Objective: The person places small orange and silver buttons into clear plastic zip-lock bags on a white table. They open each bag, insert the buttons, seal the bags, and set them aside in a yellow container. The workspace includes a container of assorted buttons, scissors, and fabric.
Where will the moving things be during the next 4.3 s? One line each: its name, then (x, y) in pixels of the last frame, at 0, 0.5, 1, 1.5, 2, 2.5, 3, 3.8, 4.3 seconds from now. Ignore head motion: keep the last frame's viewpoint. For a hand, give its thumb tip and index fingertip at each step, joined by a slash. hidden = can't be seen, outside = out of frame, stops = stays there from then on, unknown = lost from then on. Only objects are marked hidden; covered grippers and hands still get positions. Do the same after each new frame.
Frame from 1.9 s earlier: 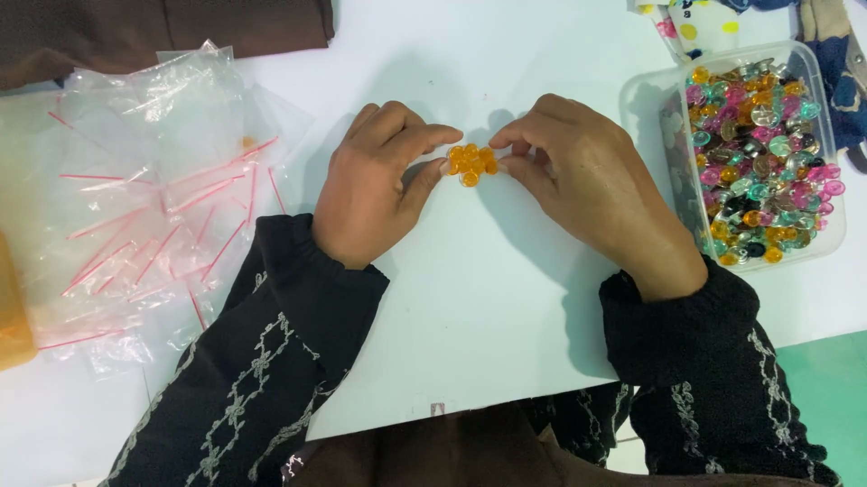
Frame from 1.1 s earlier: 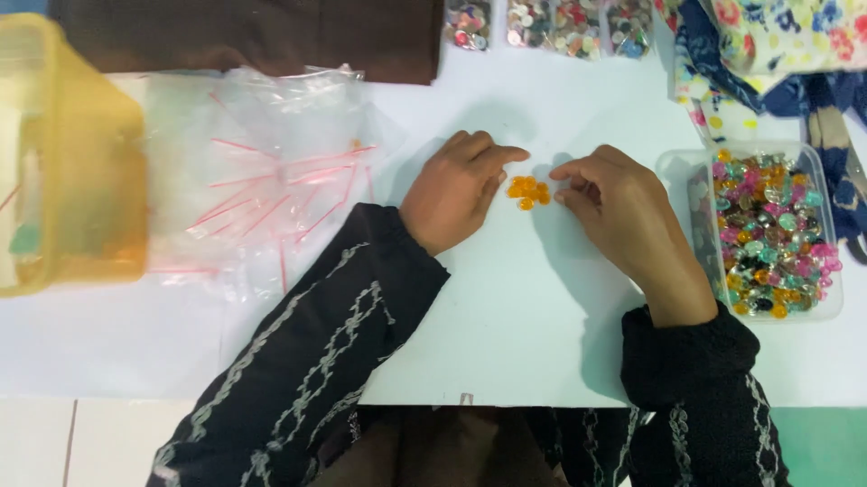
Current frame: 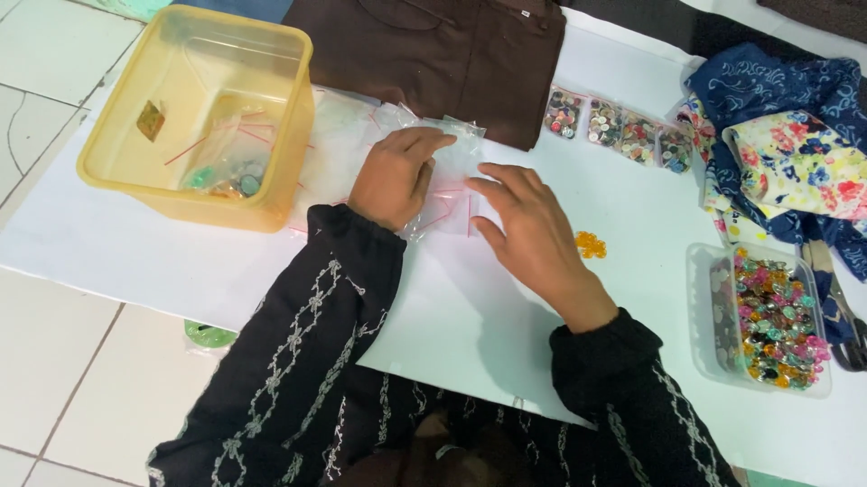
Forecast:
small clear zip-lock bag: hidden (426, 204) (457, 169) (567, 190) (570, 221) (579, 226) (562, 229) (556, 244) (551, 236)
left hand: (430, 159)/(456, 135) (427, 165)/(440, 141) (419, 139)/(426, 126) (443, 134)/(446, 121) (588, 228)/(589, 223) (573, 231)/(568, 230) (568, 238)/(560, 230) (560, 264)/(587, 223) (566, 258)/(584, 213)
right hand: (480, 219)/(470, 183) (434, 192)/(428, 185) (472, 156)/(473, 153) (593, 187)/(577, 187) (591, 230)/(590, 215) (594, 232)/(605, 213) (573, 242)/(578, 227) (571, 251)/(576, 253) (560, 249)/(562, 231)

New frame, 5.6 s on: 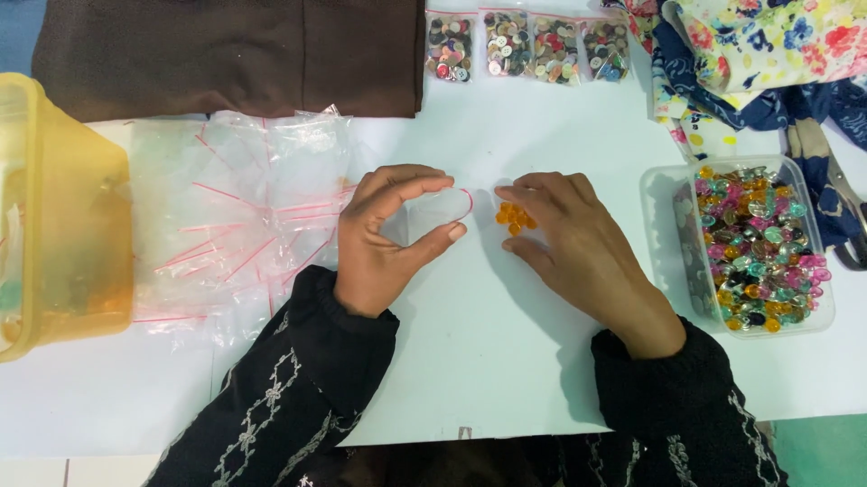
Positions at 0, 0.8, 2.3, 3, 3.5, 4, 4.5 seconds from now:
bunch of orange buttons: (515, 216) (507, 217) (489, 227) (495, 222) (468, 230) (437, 239) (440, 238)
small clear zip-lock bag: (439, 214) (457, 219) (451, 222) (453, 221) (454, 225) (442, 231) (444, 232)
left hand: (461, 223)/(448, 181) (474, 238)/(464, 192) (470, 238)/(460, 189) (470, 239)/(461, 187) (471, 243)/(465, 191) (477, 246)/(468, 198) (479, 249)/(459, 207)
right hand: (514, 242)/(505, 193) (523, 221)/(511, 204) (499, 205)/(485, 190) (500, 226)/(494, 215) (518, 209)/(508, 200) (468, 234)/(443, 235) (482, 233)/(436, 230)

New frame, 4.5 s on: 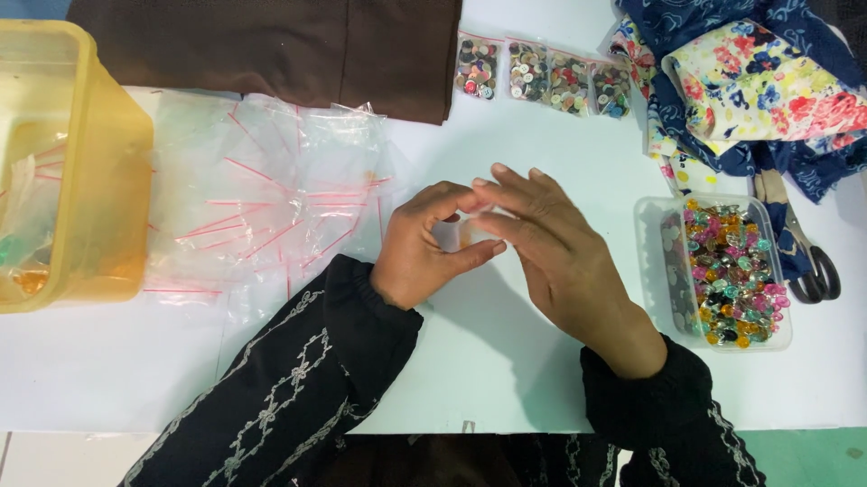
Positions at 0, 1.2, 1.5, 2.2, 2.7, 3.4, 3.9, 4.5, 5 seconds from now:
bunch of orange buttons: (466, 233) (458, 231) (465, 233) (494, 250) (499, 251) (493, 242) (494, 236) (495, 229) (521, 220)
small clear zip-lock bag: (470, 227) (477, 220) (484, 218) (498, 228) (502, 234) (500, 229) (500, 230) (501, 219) (519, 199)
left hand: (500, 246)/(488, 205) (498, 240)/(493, 192) (500, 239)/(497, 194) (494, 223)/(503, 198) (500, 234)/(500, 221) (490, 222)/(497, 213) (494, 227)/(497, 218) (482, 208)/(490, 206) (506, 248)/(505, 181)
right hand: (515, 227)/(476, 219) (512, 213)/(504, 206) (529, 205)/(518, 181) (505, 228)/(501, 232) (507, 231)/(507, 224) (515, 224)/(510, 221) (511, 227)/(509, 221) (528, 216)/(523, 213) (534, 207)/(537, 206)

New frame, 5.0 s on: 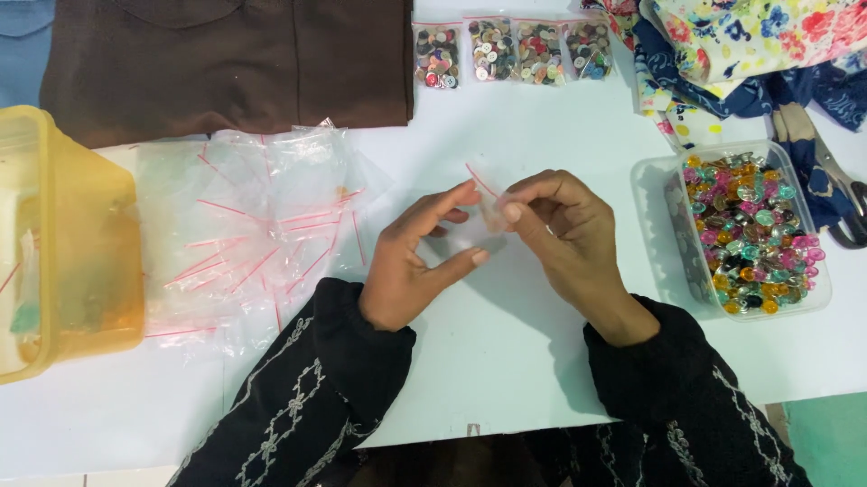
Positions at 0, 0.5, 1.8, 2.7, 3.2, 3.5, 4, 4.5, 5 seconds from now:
bunch of orange buttons: (494, 221) (465, 259) (469, 250) (458, 244) (472, 225) (471, 223) (468, 221) (465, 200) (467, 222)
small clear zip-lock bag: (489, 199) (468, 236) (471, 238) (461, 224) (475, 188) (473, 184) (466, 196) (442, 177) (450, 191)
left hand: (483, 252)/(470, 183) (454, 217)/(478, 216) (467, 232)/(467, 224) (430, 204)/(437, 200) (472, 234)/(466, 204) (471, 235)/(458, 202) (467, 234)/(453, 212) (480, 245)/(465, 192) (474, 229)/(480, 204)
right hand: (506, 206)/(510, 203) (501, 209)/(510, 182) (485, 229)/(485, 228) (478, 231)/(479, 226) (473, 242)/(476, 212) (473, 240)/(478, 234) (470, 236)/(478, 235) (471, 237)/(475, 202) (482, 226)/(486, 206)

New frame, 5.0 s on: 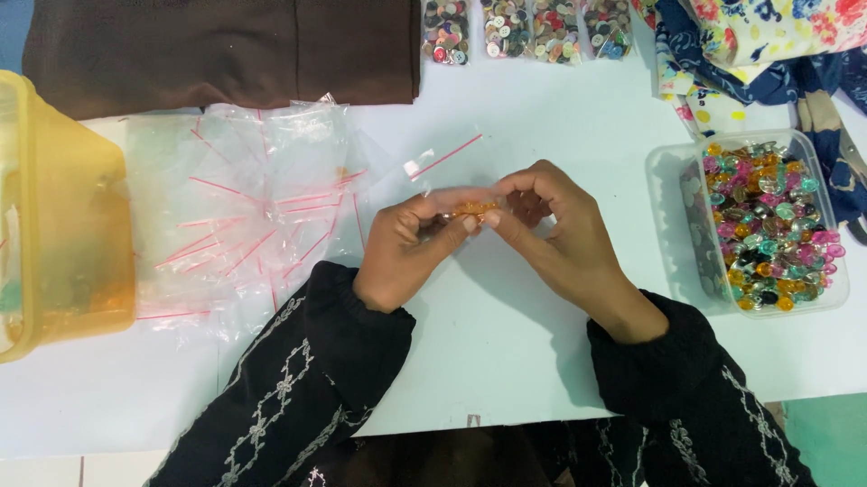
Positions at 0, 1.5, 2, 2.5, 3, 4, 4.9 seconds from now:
bunch of orange buttons: (474, 210) (471, 233) (478, 230) (418, 262) outside outside hidden
small clear zip-lock bag: (457, 176) (476, 219) (478, 202) (429, 228) outside outside hidden
left hand: (481, 217)/(488, 190) (467, 209)/(468, 197) (476, 229)/(464, 180) (413, 249)/(416, 217) outside (257, 339)/(257, 305) (743, 208)/(790, 187)
right hand: (489, 214)/(495, 193) (501, 205)/(500, 206) (501, 188)/(497, 188) (456, 207)/(459, 197) outside (324, 312)/(305, 290) (839, 241)/(833, 206)

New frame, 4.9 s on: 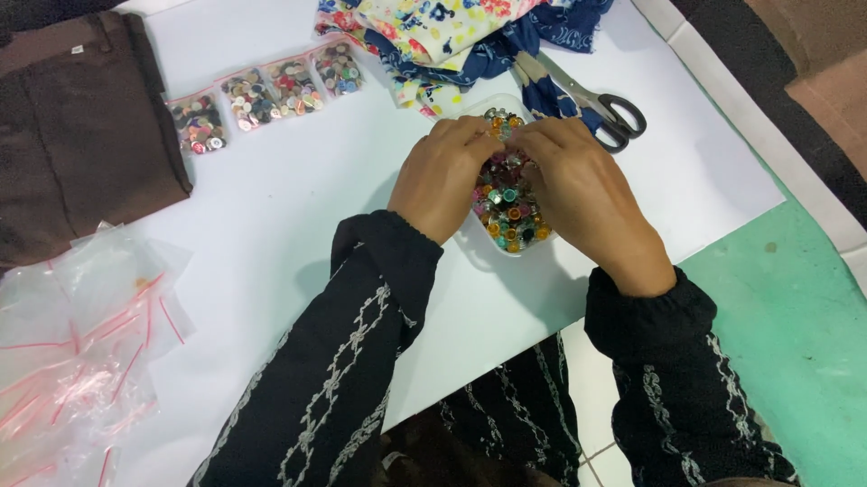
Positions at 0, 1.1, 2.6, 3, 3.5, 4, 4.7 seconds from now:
left hand: (478, 169)/(497, 140) (487, 122)/(502, 111) (296, 279)/(285, 233) (299, 292)/(268, 224) (466, 185)/(480, 157) (487, 173)/(491, 154) (495, 171)/(493, 156)
right hand: (533, 170)/(512, 145) (525, 149)/(515, 138) (318, 267)/(288, 261) (382, 243)/(350, 225) (509, 175)/(494, 161) (520, 162)/(505, 143) (520, 160)/(510, 143)

